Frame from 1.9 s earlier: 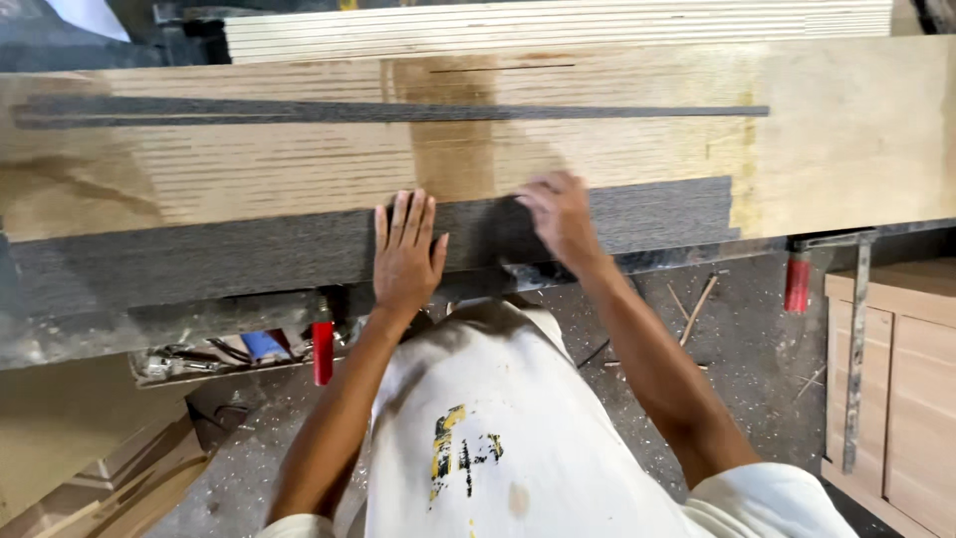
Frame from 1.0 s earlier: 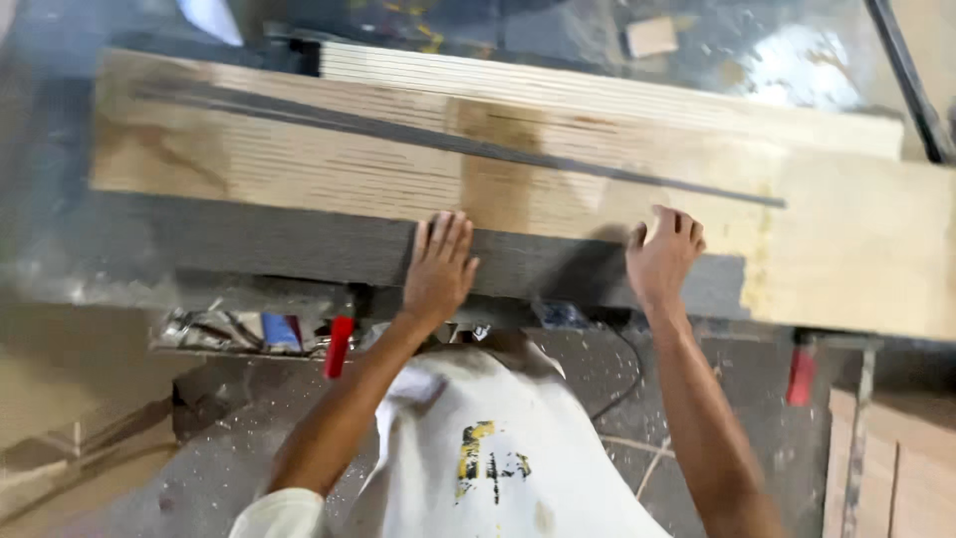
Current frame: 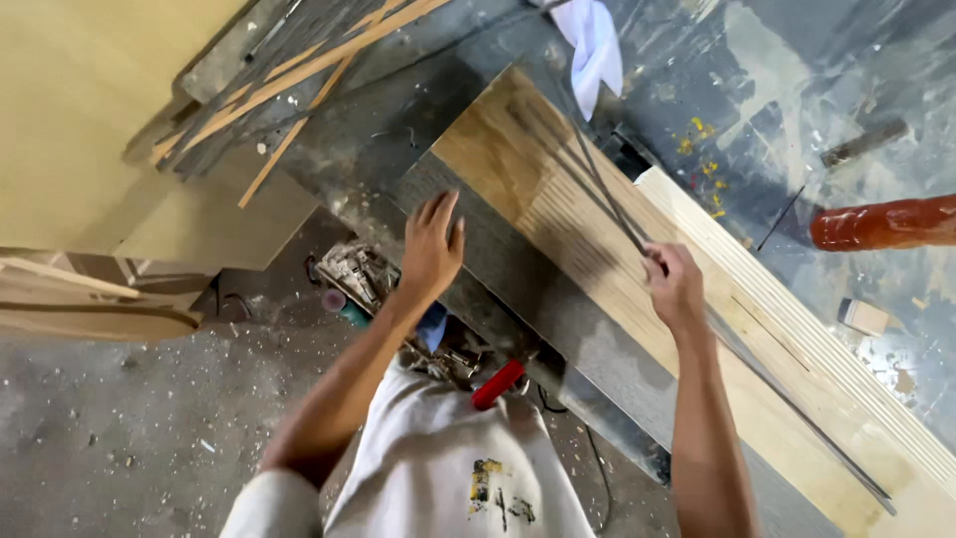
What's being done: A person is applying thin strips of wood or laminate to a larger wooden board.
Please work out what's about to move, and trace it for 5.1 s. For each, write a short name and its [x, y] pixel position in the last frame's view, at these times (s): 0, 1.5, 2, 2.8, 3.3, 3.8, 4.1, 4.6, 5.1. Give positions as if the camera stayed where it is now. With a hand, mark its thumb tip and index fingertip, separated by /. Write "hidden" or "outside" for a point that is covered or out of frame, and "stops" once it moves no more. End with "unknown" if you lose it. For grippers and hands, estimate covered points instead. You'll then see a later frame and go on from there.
thin dark gray laminate strip: [684, 291] [597, 287] [608, 313] [627, 340] [620, 337] stops
left hand: [461, 218]/[459, 191] [450, 150]/[442, 150] [443, 149]/[435, 144] [441, 149]/[432, 145] [437, 149]/[448, 155] [430, 153]/[447, 155] [428, 156]/[447, 156] [432, 156]/[449, 155] [422, 161]/[443, 157]
right hand: [641, 259]/[646, 252] [588, 273]/[584, 266] [713, 373]/[708, 373] [761, 424]/[768, 441] [729, 423]/[729, 424] [736, 405]/[760, 394] [734, 414]/[740, 415] [731, 407]/[734, 420] [725, 400]/[735, 420]

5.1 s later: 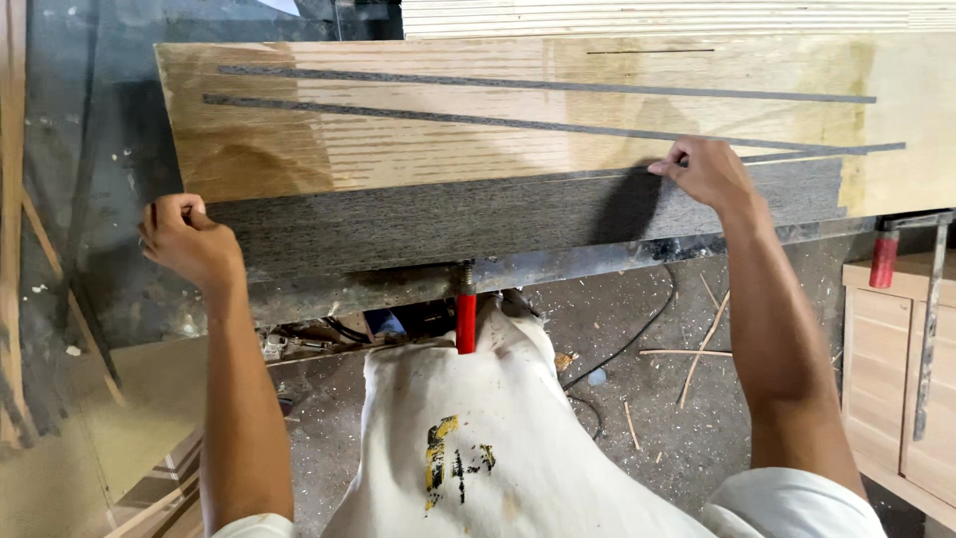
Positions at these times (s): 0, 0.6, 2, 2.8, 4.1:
thin dark gray laminate strip: [530, 178] [542, 177] [587, 179] stops
left hand: [193, 234]/[202, 215] [195, 226]/[208, 213] [629, 210]/[636, 182] stops
right hand: [648, 167]/[669, 174] [649, 171]/[671, 170] [814, 168]/[818, 159] [839, 164]/[839, 143] [837, 157]/[843, 151]

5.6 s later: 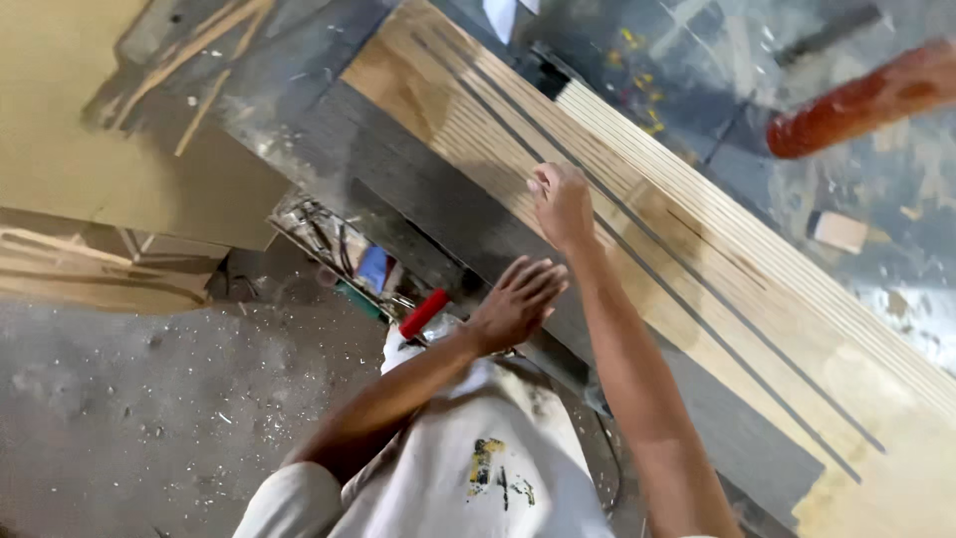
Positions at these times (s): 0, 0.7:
thin dark gray laminate strip: [620, 242] [535, 210]
left hand: [554, 306]/[564, 277] [357, 91]/[360, 109]
right hand: [533, 185]/[538, 175] [448, 131]/[448, 121]

